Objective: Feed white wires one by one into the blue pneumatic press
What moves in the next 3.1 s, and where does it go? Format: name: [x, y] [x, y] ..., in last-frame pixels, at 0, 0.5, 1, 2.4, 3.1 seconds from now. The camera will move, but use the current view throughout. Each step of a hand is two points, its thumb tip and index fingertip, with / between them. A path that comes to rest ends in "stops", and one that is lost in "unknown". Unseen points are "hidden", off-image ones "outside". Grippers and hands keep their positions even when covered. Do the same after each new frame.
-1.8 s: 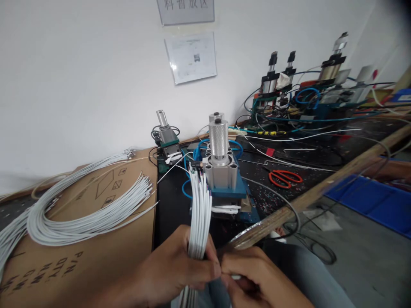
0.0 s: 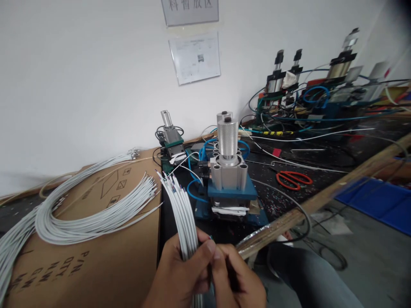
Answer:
bundle of white wires: [186, 229] [188, 228] [178, 224] stops
single white wire: [213, 246] [226, 265] [241, 244] [238, 243] [238, 242]
left hand: [217, 233]/[206, 245] [215, 230]/[206, 246] [202, 216]/[200, 234] [202, 219]/[201, 237] [201, 218]/[202, 238]

